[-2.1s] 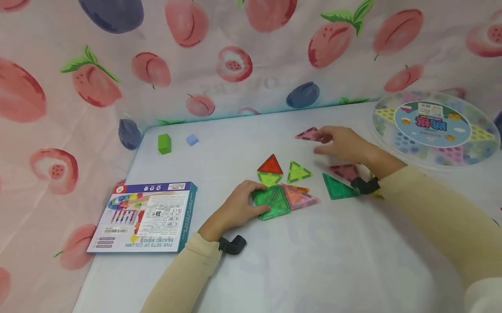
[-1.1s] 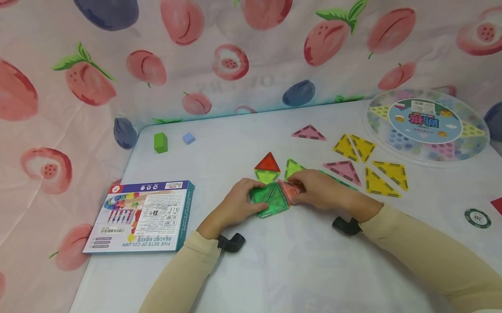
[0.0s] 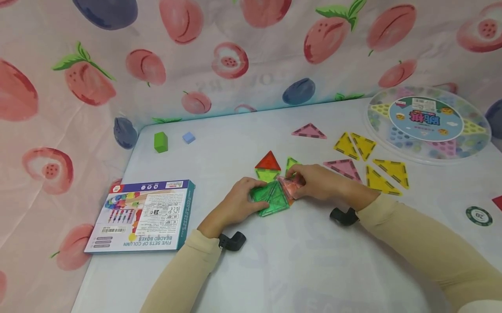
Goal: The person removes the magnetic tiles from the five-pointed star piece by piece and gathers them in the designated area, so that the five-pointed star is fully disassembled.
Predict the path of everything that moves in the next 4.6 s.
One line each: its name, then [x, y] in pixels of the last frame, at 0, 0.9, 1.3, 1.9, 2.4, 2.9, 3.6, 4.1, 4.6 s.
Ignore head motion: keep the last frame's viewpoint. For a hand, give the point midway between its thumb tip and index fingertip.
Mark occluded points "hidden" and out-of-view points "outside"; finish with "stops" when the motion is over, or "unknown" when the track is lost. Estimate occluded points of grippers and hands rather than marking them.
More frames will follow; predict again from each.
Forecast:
large pink triangular magnetic tile: [289, 188] [294, 179] [305, 154] [310, 149] [304, 147] stops
lime green triangular magnetic tile: [291, 163] [291, 163] [291, 163] [291, 163] [291, 163] [291, 163] [289, 166] [284, 163] [274, 166]
red triangular magnetic tile: [268, 162] [268, 162] [268, 162] [268, 162] [268, 162] [268, 162] [270, 162] [269, 163] [259, 169]
lime green triangular magnetic tile: [267, 176] [267, 176] [267, 176] [267, 176] [267, 176] [267, 176] [268, 178] [267, 180] [258, 185]
dark green triangular magnetic tile: [262, 193] [262, 193] [262, 193] [262, 193] [262, 193] [262, 193] [262, 193] [262, 193] [264, 204]
right hand: [291, 187] [293, 181] [307, 152] [315, 145] [310, 146] [303, 164] [293, 171] [291, 168] [296, 190]

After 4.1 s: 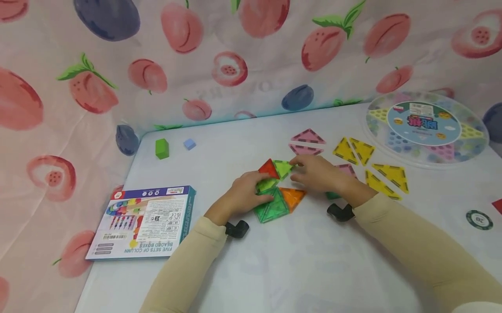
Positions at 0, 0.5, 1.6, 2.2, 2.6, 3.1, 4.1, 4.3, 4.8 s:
lime green triangular magnetic tile: [282, 168] [273, 171] [259, 177] [254, 176] [241, 176] [236, 175] stops
red triangular magnetic tile: [268, 168] [258, 174] [251, 183] [250, 191] [243, 191] [239, 190] stops
lime green triangular magnetic tile: [267, 185] [258, 190] [253, 199] [252, 198] [247, 199] stops
orange triangular magnetic tile: [292, 197] [289, 197] [279, 190] [275, 188] [266, 183] [261, 182] stops
dark green triangular magnetic tile: [276, 208] [275, 209] [277, 210] [275, 208] [270, 202] [265, 200] [270, 201] [289, 188] [302, 175]
left hand: [274, 187] [265, 193] [259, 198] [264, 194] [257, 193] [253, 192] stops
right hand: [290, 173] [296, 194] [285, 191] [289, 193] [281, 198] [271, 199] [269, 203] [288, 189] [301, 171]

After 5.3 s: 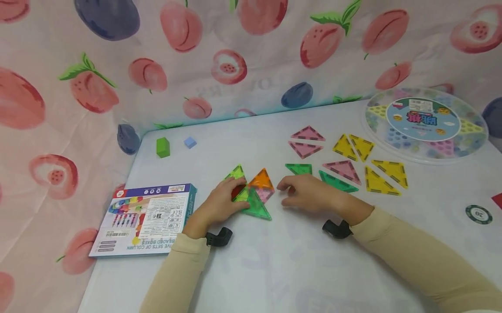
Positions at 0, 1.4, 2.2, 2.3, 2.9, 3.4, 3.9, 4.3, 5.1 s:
dark green triangular magnetic tile: [256, 207] [268, 204] [271, 199] [269, 197] [271, 196] [280, 190] [275, 192] [275, 194] [285, 187]
right hand: [281, 196] [272, 198] [275, 197] [277, 196] [279, 196] [294, 193] [280, 191] [272, 191] [285, 181]

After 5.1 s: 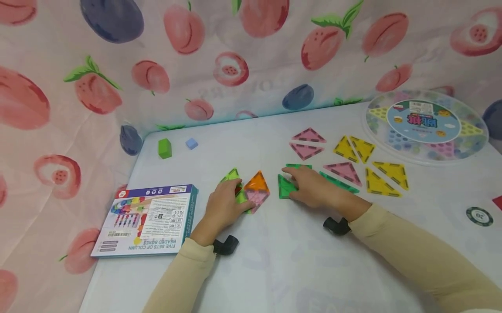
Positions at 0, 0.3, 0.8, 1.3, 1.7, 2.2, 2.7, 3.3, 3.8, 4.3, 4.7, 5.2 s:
lime green triangular magnetic tile: [232, 176] [233, 181] [235, 181] [235, 181] [235, 181] [235, 181] [238, 183] [241, 183] [239, 183] [258, 164] [262, 164] [264, 164]
red triangular magnetic tile: [238, 189] [237, 196] stops
lime green triangular magnetic tile: [242, 197] [240, 205] stops
orange triangular magnetic tile: [257, 183] [257, 192] [259, 195] [257, 194] [262, 168] [273, 148] stops
dark green triangular magnetic tile: [286, 188] [285, 188] [282, 188] [277, 189] stops
small pink triangular magnetic tile: [256, 199] [254, 208] [255, 210] stops
left hand: [250, 191] [249, 200] [249, 200] [249, 201] [247, 200] [247, 200] [241, 197] stops
right hand: [286, 182] [293, 184] [266, 190] [260, 190] [266, 161] [277, 136] [262, 167] [247, 177] [243, 177] [262, 160] [270, 160] [277, 160]

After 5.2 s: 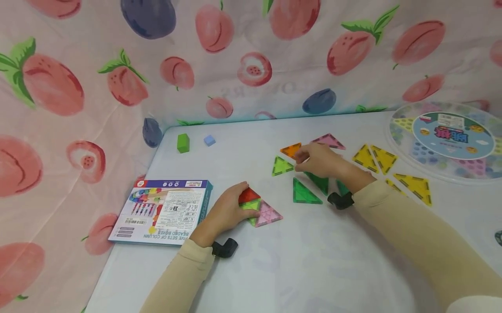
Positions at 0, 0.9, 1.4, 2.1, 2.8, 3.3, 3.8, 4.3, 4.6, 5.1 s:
red triangular magnetic tile: [249, 196] [248, 196] [245, 199] [238, 201] [239, 201] [241, 204] [249, 208] [251, 209] stops
lime green triangular magnetic tile: [252, 207] [251, 212] [253, 211] [252, 208] [251, 209] [256, 209] [266, 213] [266, 213] [269, 216] [270, 219]
small pink triangular magnetic tile: [267, 214] [269, 216] [269, 211] [265, 205] [277, 191] [278, 192] [278, 188] stops
left hand: [256, 199] [246, 202] [251, 203] [244, 203] [244, 202] [247, 206] [255, 208] [256, 211] stops
right hand: [295, 163] [283, 195] [279, 202] [268, 201] [280, 182] [287, 187] [278, 206] [275, 211] [273, 211] [271, 210]

